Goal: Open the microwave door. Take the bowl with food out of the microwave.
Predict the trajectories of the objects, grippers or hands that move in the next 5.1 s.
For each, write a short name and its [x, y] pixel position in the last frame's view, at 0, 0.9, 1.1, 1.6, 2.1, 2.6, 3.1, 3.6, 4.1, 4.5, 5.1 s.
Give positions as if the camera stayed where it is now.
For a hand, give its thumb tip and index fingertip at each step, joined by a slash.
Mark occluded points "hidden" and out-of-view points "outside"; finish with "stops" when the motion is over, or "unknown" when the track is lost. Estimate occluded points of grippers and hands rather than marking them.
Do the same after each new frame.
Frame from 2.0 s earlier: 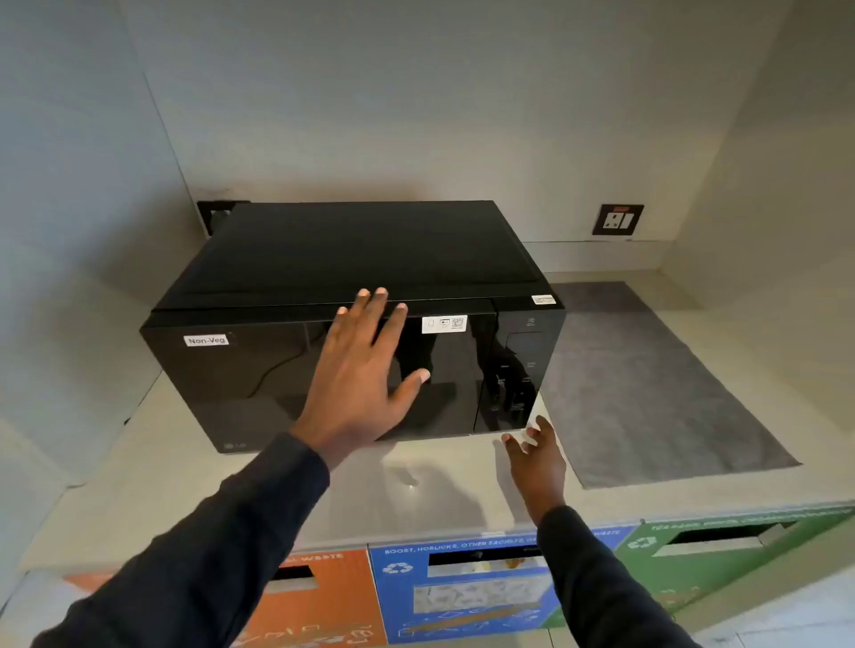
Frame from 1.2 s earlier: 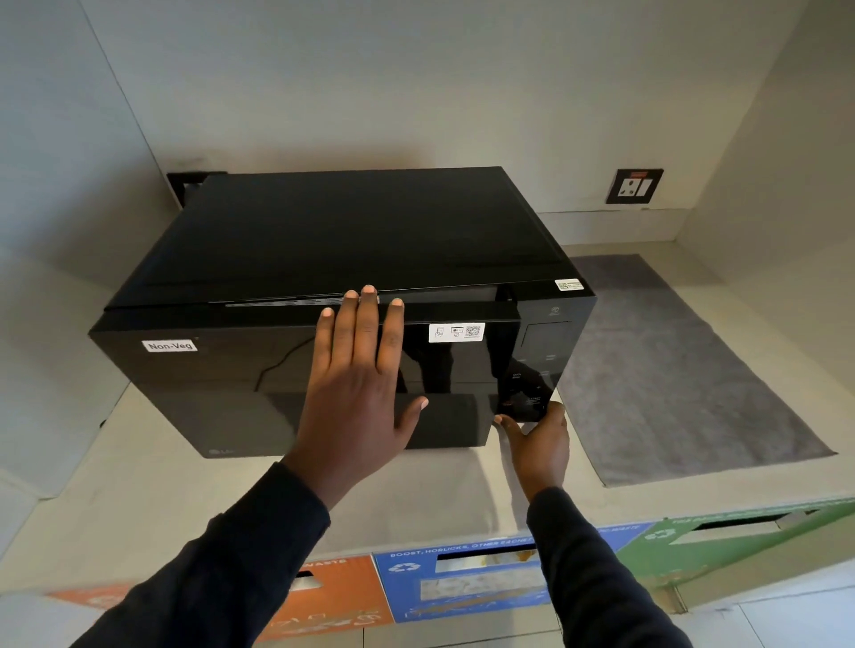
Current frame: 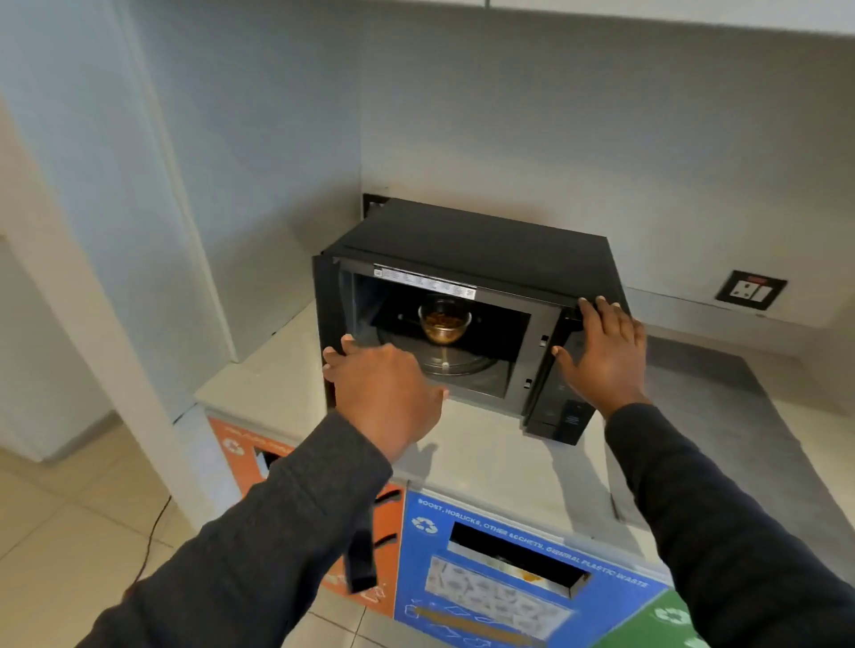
black microwave door: [342, 414] [220, 411] [209, 409] [197, 405] [315, 341] stops
small glass bowl of orange food: [444, 322] [444, 322] [444, 322] [444, 322] [444, 322] [444, 322] [444, 322] [440, 326] [438, 349] [462, 405] [564, 424]
left hand: [441, 389]/[382, 357] [336, 421]/[266, 350] [323, 415]/[253, 346] [319, 425]/[254, 351] [377, 441]/[345, 396] [415, 342]/[399, 335] [415, 310]/[422, 311] [413, 299]/[437, 311] [410, 328]/[432, 331] [444, 373]/[444, 374] [556, 425]/[545, 383]
right hand: [556, 349]/[586, 303] [554, 350]/[584, 305] [554, 350]/[584, 304] [551, 347]/[585, 303] [448, 425]/[483, 394] [441, 361]/[465, 349] [461, 321]/[455, 323] [465, 314]/[447, 318] [464, 347]/[458, 340] [478, 419]/[487, 401] [586, 445]/[607, 429]

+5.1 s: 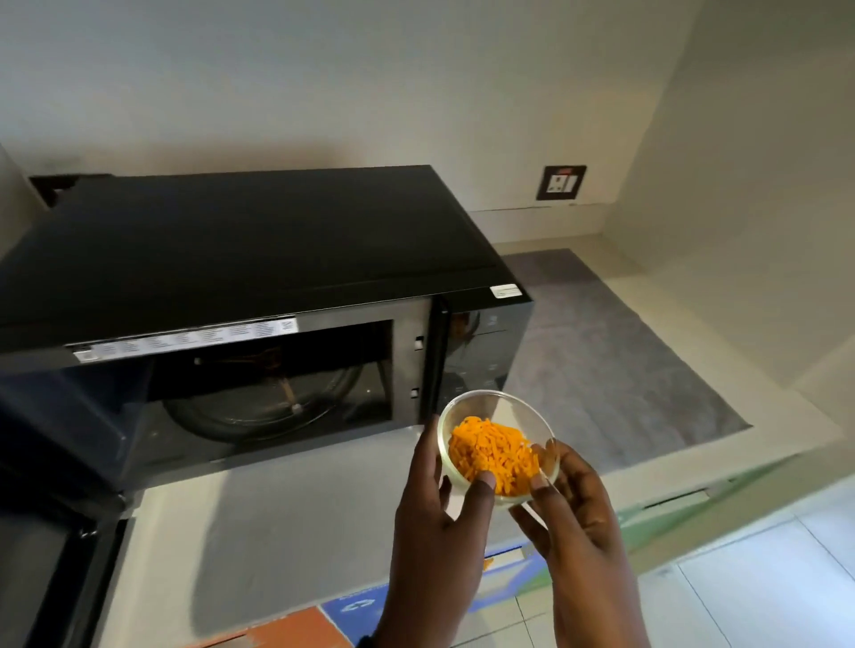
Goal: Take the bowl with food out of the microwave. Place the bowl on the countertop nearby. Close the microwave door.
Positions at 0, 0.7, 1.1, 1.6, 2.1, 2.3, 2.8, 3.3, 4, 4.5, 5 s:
black microwave door: [37, 561] [37, 561] [37, 561] [37, 561] [37, 561] [37, 561] outside outside [277, 465] [249, 425] [246, 422]
small glass bowl of orange food: [497, 449] [620, 351] [604, 342] [599, 349] stops
left hand: [496, 468]/[456, 409] [612, 365]/[598, 329] [595, 356]/[576, 328] [604, 350]/[576, 324] [545, 378]/[553, 359] [402, 395]/[407, 368] [69, 540]/outside [166, 571]/[16, 495] [246, 414]/[204, 343] [234, 368]/[219, 300] [231, 361]/[219, 300]
right hand: [540, 476]/[553, 441] [651, 368]/[656, 342] [628, 354]/[630, 331] [631, 357]/[646, 344] [568, 348]/[563, 321] [478, 347]/[481, 307] [409, 386]/[442, 306] [415, 394]/[440, 310] [444, 359]/[443, 314] [420, 347]/[442, 290] [446, 380]/[505, 340]

